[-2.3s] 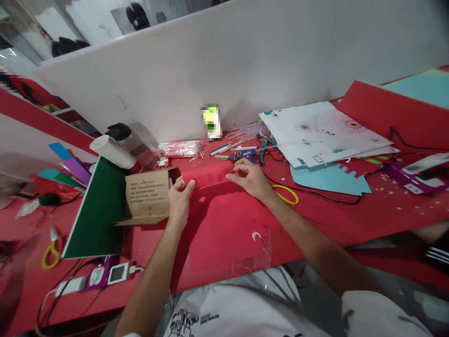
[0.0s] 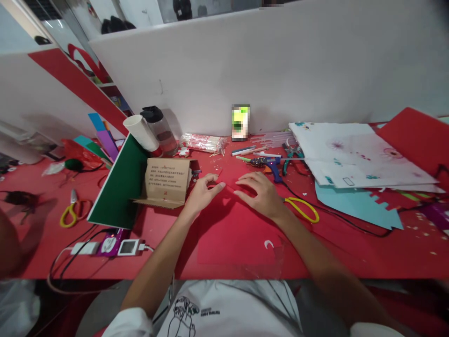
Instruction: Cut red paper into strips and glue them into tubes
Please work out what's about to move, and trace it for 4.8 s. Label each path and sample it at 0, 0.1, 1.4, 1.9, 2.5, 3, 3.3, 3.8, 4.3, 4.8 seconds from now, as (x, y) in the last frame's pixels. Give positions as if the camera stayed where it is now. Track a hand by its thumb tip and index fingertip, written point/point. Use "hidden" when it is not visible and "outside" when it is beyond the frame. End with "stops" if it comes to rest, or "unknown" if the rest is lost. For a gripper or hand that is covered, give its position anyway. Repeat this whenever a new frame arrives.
small red paper piece: (230, 182) (230, 182) (231, 183) (235, 183) (232, 182) (231, 192) (232, 192) (234, 194) (233, 193) (233, 200)
left hand: (226, 183)/(221, 187) (227, 184)/(221, 188) (227, 188)/(222, 191) (226, 185)/(225, 186) (223, 179)/(219, 187) (237, 189)/(221, 170) (234, 187)/(219, 172) (232, 189)/(219, 182) (230, 188)/(218, 182) (234, 189)/(223, 192)
right hand: (236, 191)/(235, 186) (236, 190)/(234, 189) (237, 194)/(236, 190) (235, 198)/(235, 172) (235, 194)/(237, 177) (237, 187)/(242, 194) (237, 185)/(242, 191) (241, 182)/(247, 189) (241, 181)/(247, 189) (240, 184)/(245, 192)

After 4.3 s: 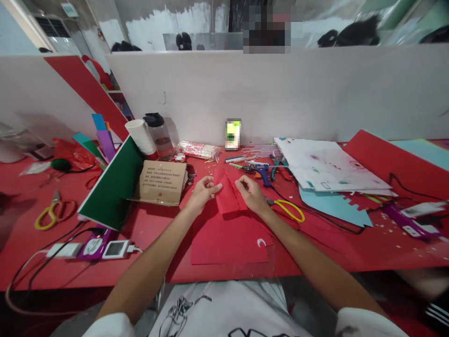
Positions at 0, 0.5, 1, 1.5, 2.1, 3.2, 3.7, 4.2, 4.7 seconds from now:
small red paper piece: (228, 192) (228, 198) (228, 195) (228, 194) (228, 192) (227, 190) (237, 185) (237, 184) hidden
left hand: (225, 185)/(213, 182) (230, 186)/(219, 190) (226, 182)/(213, 189) (223, 182)/(212, 188) (221, 180)/(211, 187) (229, 184)/(224, 191) (240, 201)/(236, 188) (236, 197)/(231, 182) (232, 206)/(248, 193)
right hand: (236, 180)/(241, 189) (234, 183)/(239, 191) (237, 180)/(242, 189) (238, 179)/(243, 188) (240, 177)/(245, 187) (229, 189)/(238, 184) (237, 179)/(241, 181) (235, 187)/(237, 188) (234, 203)/(232, 206)

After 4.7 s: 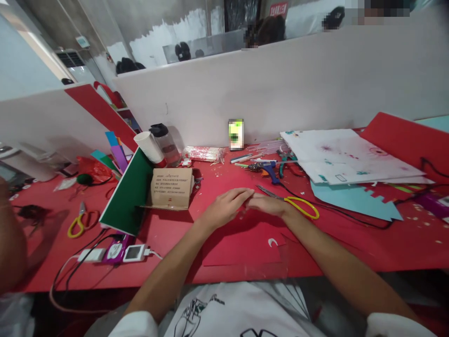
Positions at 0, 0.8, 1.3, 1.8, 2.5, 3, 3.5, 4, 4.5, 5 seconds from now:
large red paper sheet with slit: (239, 218) (239, 218) (239, 218) (239, 218) (247, 202) (242, 205) (239, 209) (239, 209) (239, 208) (235, 193)
left hand: (239, 207)/(253, 192) (197, 138)/(192, 146) (193, 162)/(190, 158) (226, 190)/(231, 176) (218, 201)/(215, 200) (209, 205)/(207, 206) (208, 205)/(207, 201) (208, 206)/(207, 204) (208, 206)/(206, 203) (205, 197)/(205, 193)
right hand: (240, 204)/(239, 207) (270, 173)/(268, 175) (263, 193)/(263, 187) (279, 194)/(269, 185) (258, 182)/(250, 177) (249, 182)/(251, 171) (245, 185)/(245, 175) (243, 187)/(241, 177) (240, 186)/(239, 172) (251, 167)/(252, 168)

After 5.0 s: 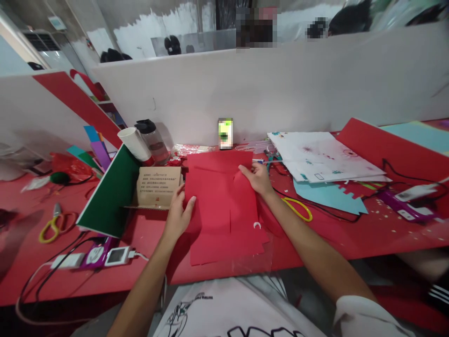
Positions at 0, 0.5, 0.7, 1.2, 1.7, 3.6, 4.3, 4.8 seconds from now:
large red paper sheet with slit: (221, 192) (223, 181) (225, 183) (224, 181) (252, 172) (227, 172) stops
left hand: (193, 196)/(193, 192) (194, 192)/(194, 189) (195, 192)/(197, 189) (191, 191)/(190, 192) (191, 203)/(188, 201) (204, 178)/(197, 175) (207, 182)/(202, 183) (207, 180)/(203, 186)
right hand: (238, 166)/(240, 167) (238, 174)/(238, 164) (242, 171)/(241, 163) (241, 173)/(242, 167) (296, 150)/(296, 149) (245, 167)/(247, 167) (236, 173)/(241, 164) (236, 173)/(243, 164)

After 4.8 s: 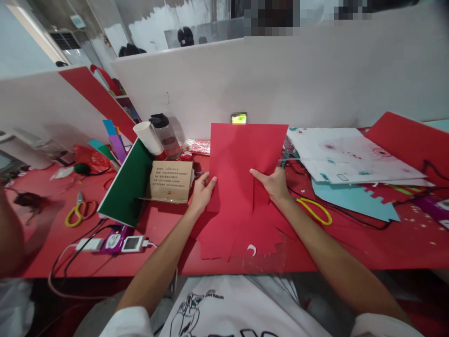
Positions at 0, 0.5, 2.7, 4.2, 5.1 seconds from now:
large red paper sheet with slit: (243, 169) (243, 170) (231, 175) (226, 196) (226, 196)
left hand: (219, 176)/(214, 181) (218, 176)/(218, 179) (209, 181)/(207, 175) (193, 200)/(203, 191) (195, 195)/(204, 188)
right hand: (250, 170)/(257, 160) (249, 170)/(255, 161) (241, 180)/(248, 159) (238, 194)/(228, 192) (239, 194)/(228, 192)

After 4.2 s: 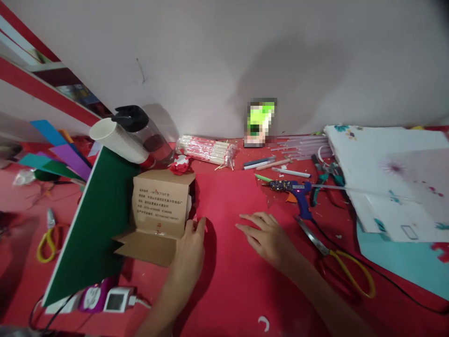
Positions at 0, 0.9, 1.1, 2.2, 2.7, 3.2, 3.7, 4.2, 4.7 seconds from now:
blue hot glue gun: (298, 191) (298, 191) (298, 191) (294, 190) (357, 174) (338, 175) (339, 179) stops
left hand: (190, 238)/(203, 219) (192, 231)/(204, 216) (192, 231)/(203, 218) (230, 223)/(239, 213) stops
right hand: (249, 232)/(235, 227) (250, 229)/(236, 224) (249, 229)/(235, 224) (298, 202)/(302, 198) (350, 191)/(357, 190) (342, 188)/(348, 180) (309, 189)/(306, 182) (278, 185)/(274, 173) (271, 185)/(264, 176)

